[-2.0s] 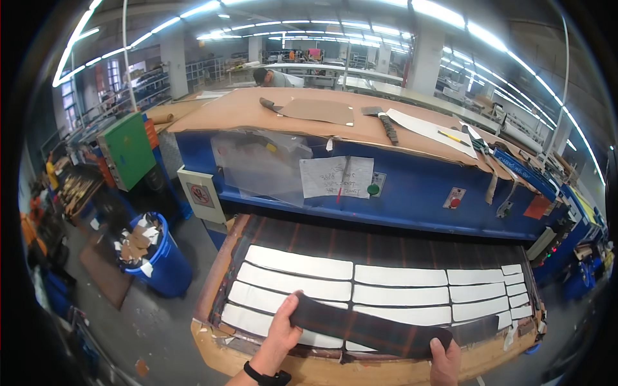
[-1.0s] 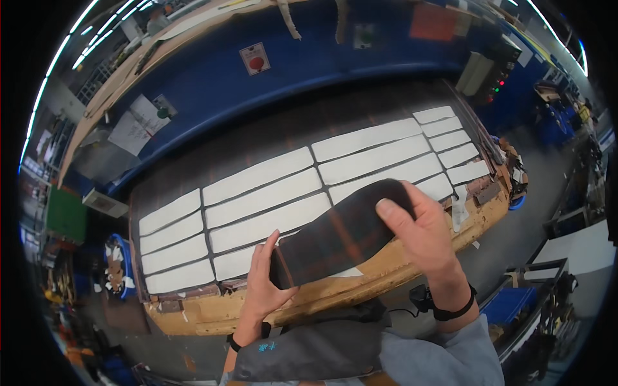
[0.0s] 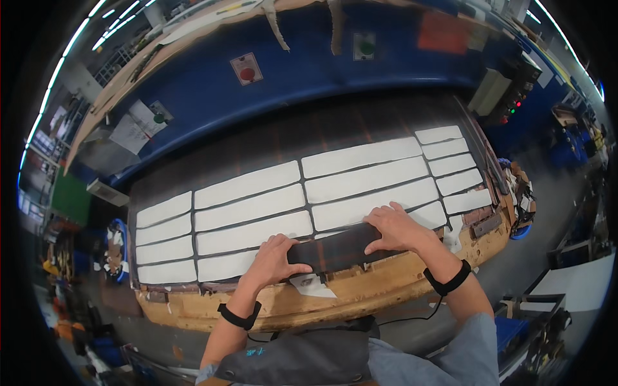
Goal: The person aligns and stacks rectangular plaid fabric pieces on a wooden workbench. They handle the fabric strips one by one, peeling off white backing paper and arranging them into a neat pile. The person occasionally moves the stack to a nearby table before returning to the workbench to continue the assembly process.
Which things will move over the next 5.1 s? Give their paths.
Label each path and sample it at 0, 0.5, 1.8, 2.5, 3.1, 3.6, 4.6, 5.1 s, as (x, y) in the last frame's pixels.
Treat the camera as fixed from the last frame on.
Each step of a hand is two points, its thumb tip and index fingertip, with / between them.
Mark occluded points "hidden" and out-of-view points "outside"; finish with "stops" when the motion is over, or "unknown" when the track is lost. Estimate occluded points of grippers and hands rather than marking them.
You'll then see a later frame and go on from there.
stack of dark plaid fabric strips: (333, 250) (334, 258) (328, 242) (322, 245) (322, 245) (325, 249) (325, 249) (317, 251)
left hand: (310, 272)/(295, 244) (314, 281)/(298, 250) (280, 270)/(269, 247) (297, 272)/(287, 233) (291, 270)/(281, 242) (301, 274)/(288, 235) (320, 271)/(313, 235) (315, 274)/(310, 235)
right hand: (368, 253)/(368, 220) (371, 262)/(366, 224) (377, 245)/(380, 216) (361, 252)/(358, 217) (364, 251)/(359, 221) (384, 224)/(391, 214) (379, 242)/(386, 233) (373, 240)/(383, 225)

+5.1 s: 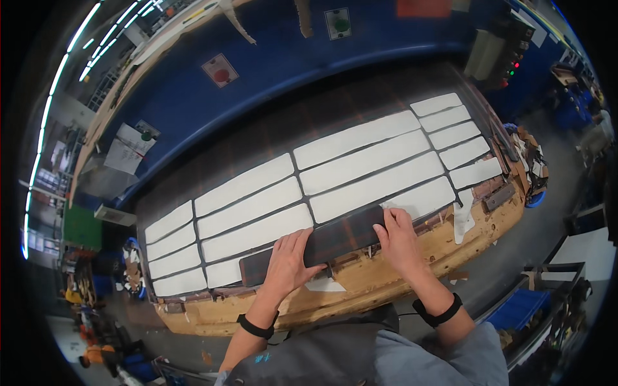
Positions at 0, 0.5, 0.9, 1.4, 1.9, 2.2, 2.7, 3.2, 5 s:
stack of dark plaid fabric strips: (321, 243) (307, 250) (286, 254) (274, 255) (288, 253) (299, 249) (323, 247) (292, 263) hidden
left hand: (322, 267)/(311, 228) (325, 265)/(311, 227) (327, 263)/(312, 225) (309, 261)/(283, 224) (242, 272)/(237, 266) (251, 271)/(253, 267) (249, 258)/(253, 261) (251, 254)/(258, 253) outside
right hand: (378, 225)/(388, 208) (368, 252)/(356, 209) (373, 245)/(359, 206) (376, 239)/(375, 196) (383, 217)/(396, 212) (378, 214)/(395, 211) (367, 220)/(382, 211) (367, 223)/(371, 215) outside

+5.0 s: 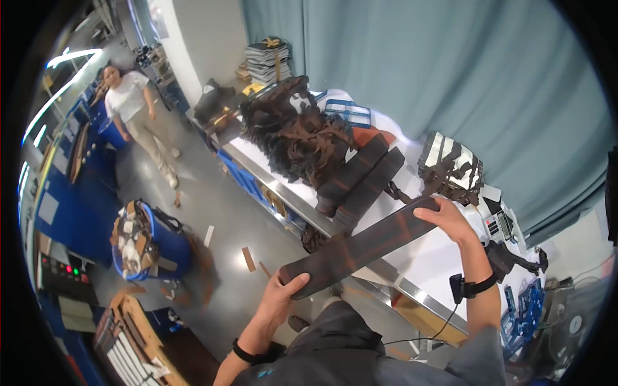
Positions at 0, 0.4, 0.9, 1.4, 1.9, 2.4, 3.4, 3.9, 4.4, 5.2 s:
stack of dark plaid fabric strips: (359, 249) (397, 151) (395, 143) (401, 139) (388, 151) (377, 162) (279, 240) hidden hidden hidden
left hand: (305, 278)/(303, 270) (340, 219)/(336, 217) (341, 220)/(339, 223) (341, 217)/(339, 221) (348, 223)/(334, 229) (348, 217)/(338, 226) (253, 323)/(258, 324) (233, 371)/(239, 370) (198, 371)/(198, 370) outside
right hand: (416, 213)/(415, 210) (405, 158)/(403, 161) (390, 156)/(391, 160) (391, 154)/(392, 158) (390, 160)/(396, 160) (393, 158)/(399, 158) (265, 369)/(256, 369) outside outside outside

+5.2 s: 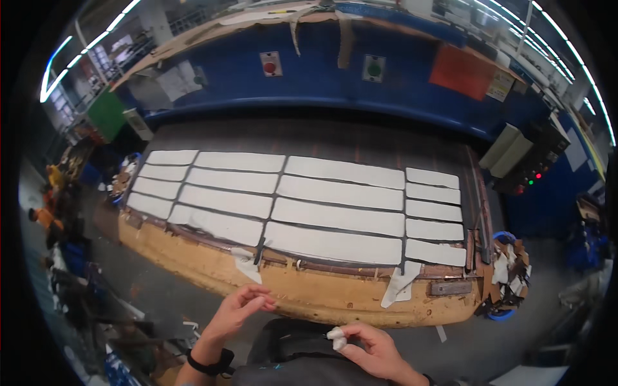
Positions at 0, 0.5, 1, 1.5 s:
left hand: (261, 297)/(268, 290) (236, 256)/(241, 256) (209, 180)/(214, 180) (209, 156)/(216, 160)
right hand: (339, 345)/(331, 331) (328, 286)/(323, 279) (409, 239)/(403, 240) (469, 244)/(467, 239)

